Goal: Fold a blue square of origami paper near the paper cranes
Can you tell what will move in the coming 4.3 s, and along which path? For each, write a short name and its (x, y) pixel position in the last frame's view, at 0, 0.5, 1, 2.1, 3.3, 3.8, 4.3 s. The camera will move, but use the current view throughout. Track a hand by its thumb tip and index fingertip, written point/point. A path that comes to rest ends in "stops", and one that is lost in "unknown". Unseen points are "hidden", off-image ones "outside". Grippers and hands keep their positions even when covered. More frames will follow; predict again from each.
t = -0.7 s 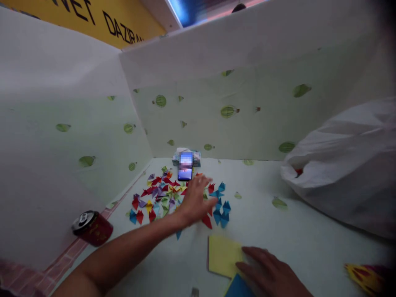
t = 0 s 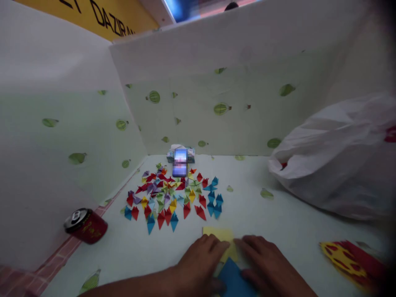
blue origami paper square: (233, 279) (234, 289) (234, 288) (220, 240) (226, 229) (232, 220) (231, 221)
loose yellow origami sheets: hidden outside outside (218, 253) (227, 259) (233, 257) (233, 257)
left hand: outside/(231, 247) outside/(226, 258) outside/(228, 257) (212, 236)/(210, 225) (218, 272)/(226, 238) (176, 167)/(171, 162) (179, 154)/(177, 154)
right hand: (250, 270)/(233, 246) (251, 286)/(248, 271) (246, 293)/(241, 278) (229, 230)/(230, 234) (236, 223)/(236, 230) (242, 217)/(243, 228) (239, 217)/(241, 226)

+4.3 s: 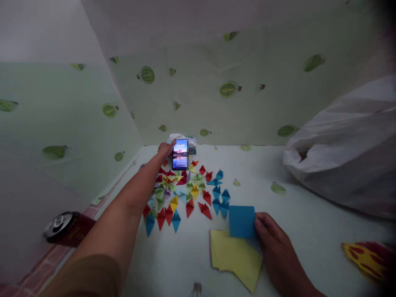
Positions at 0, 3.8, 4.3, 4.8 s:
left hand: (178, 144)/(175, 144) (180, 150)/(179, 150) (179, 150)/(177, 150) (190, 161)/(190, 159)

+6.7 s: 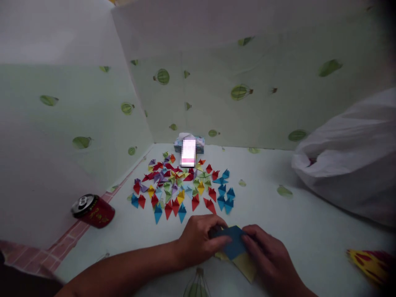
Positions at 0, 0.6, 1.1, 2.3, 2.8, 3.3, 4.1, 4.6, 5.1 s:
blue origami paper square: (233, 243) (234, 240) (216, 230) (212, 220) (212, 227) (212, 229) (211, 228) (210, 220) (209, 220)
left hand: (230, 239)/(227, 234) (230, 235)/(217, 239) (215, 225)/(209, 221) (207, 218)/(204, 212) (203, 219)/(204, 218) (200, 222)/(203, 222) (205, 219)/(203, 212) (212, 228)/(208, 227) (209, 225)/(203, 228)
right hand: (243, 234)/(240, 242) (239, 231)/(242, 239) (219, 231)/(222, 231) (218, 223)/(218, 219) (221, 227)/(217, 221) (223, 231)/(222, 232) (224, 233)/(223, 240) (224, 232)/(219, 236) (221, 238)/(215, 247)

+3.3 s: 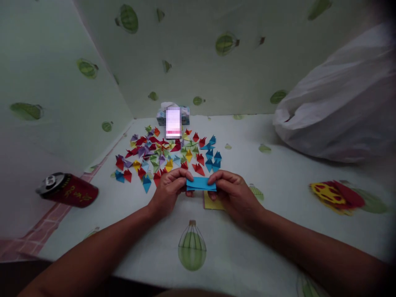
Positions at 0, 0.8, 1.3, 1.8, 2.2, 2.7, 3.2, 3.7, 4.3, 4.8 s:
blue origami paper square: (201, 184) (200, 184) (199, 177) (198, 177) (197, 177) (202, 185) (201, 188) (202, 194) (199, 197) (200, 189)
left hand: (189, 180)/(192, 180) (194, 177)/(191, 172) (201, 183)/(197, 184) (198, 180)/(192, 186) (196, 178)/(191, 183) (201, 184)/(195, 189) (201, 187)/(193, 190) (201, 193)/(193, 193) (203, 191)/(196, 193) (198, 183)/(191, 186)
right hand: (212, 183)/(210, 184) (213, 186)/(211, 191) (213, 184)/(208, 189) (210, 190)/(205, 198) (208, 187)/(205, 184) (204, 182)/(207, 189) (201, 185)/(206, 189) (202, 187)/(208, 193) (198, 191)/(209, 202) (204, 184)/(210, 193)

